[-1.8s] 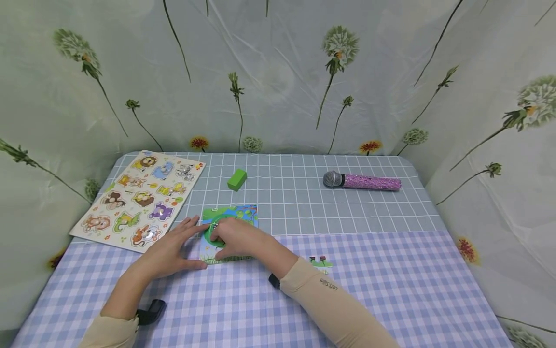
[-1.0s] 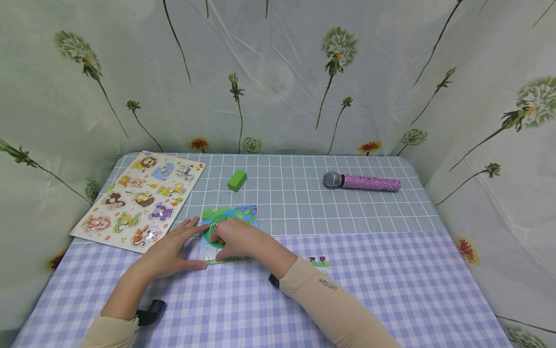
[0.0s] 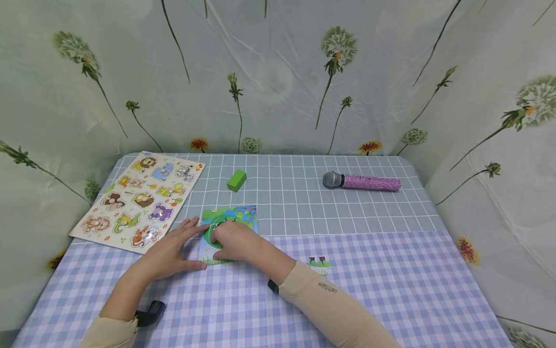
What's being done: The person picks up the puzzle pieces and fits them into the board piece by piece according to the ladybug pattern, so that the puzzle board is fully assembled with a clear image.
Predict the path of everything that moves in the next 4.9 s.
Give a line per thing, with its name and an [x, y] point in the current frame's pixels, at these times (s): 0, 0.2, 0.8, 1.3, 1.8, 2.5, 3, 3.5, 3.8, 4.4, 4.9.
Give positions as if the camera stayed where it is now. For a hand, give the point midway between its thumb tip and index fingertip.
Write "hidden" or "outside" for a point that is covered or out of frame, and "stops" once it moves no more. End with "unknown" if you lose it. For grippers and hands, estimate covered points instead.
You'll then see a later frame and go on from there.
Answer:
puzzle piece with ladybug legs: [320, 265] [320, 265] [320, 265] [320, 265] [320, 265] [320, 265] [320, 265] [320, 265] [319, 266] [312, 263] [300, 257]
right hand: [211, 255] [211, 254] [233, 242] [259, 246] [288, 255] [311, 269] [314, 270] [314, 271] [315, 272] [310, 266] [298, 259]

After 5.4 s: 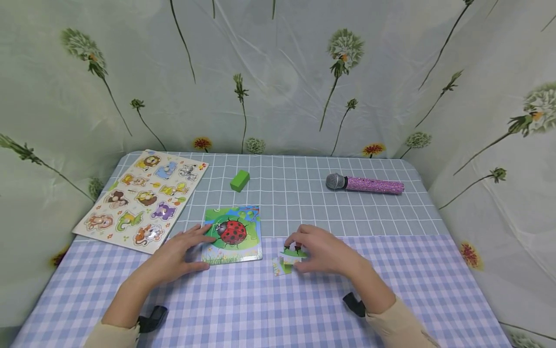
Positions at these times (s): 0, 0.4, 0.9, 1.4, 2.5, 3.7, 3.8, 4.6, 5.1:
puzzle piece with ladybug legs: [293, 255] [280, 252] [258, 247] [242, 246] [228, 251] stops
right hand: [289, 258] [275, 255] [253, 250] [236, 248] [228, 254] [225, 253] [225, 254] [255, 249] [275, 255]

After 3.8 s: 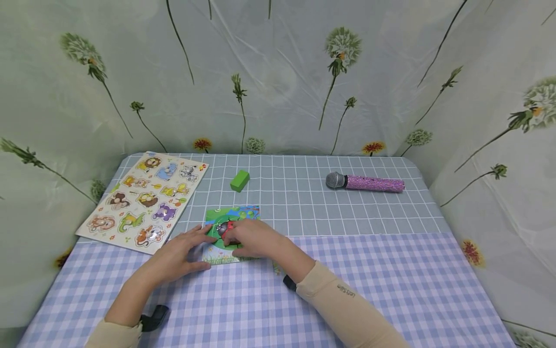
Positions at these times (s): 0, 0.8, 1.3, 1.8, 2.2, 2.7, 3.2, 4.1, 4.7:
light green corner puzzle piece: [277, 269] [277, 269] [277, 269] [277, 269] [283, 264] [282, 260] [285, 257] stops
right hand: [226, 254] [255, 249] [275, 254] [280, 265] [278, 267] [281, 264] [284, 261] stops

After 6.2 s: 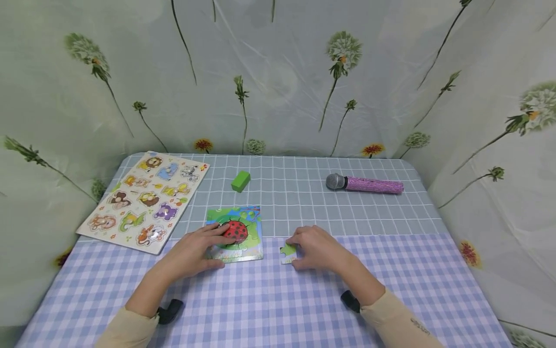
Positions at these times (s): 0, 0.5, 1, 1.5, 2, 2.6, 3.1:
light green corner puzzle piece: [288, 253] [271, 250] [255, 247] [250, 249] stops
right hand: [288, 255] [271, 251] [255, 250] [249, 250] [249, 251] [248, 253] [251, 255]

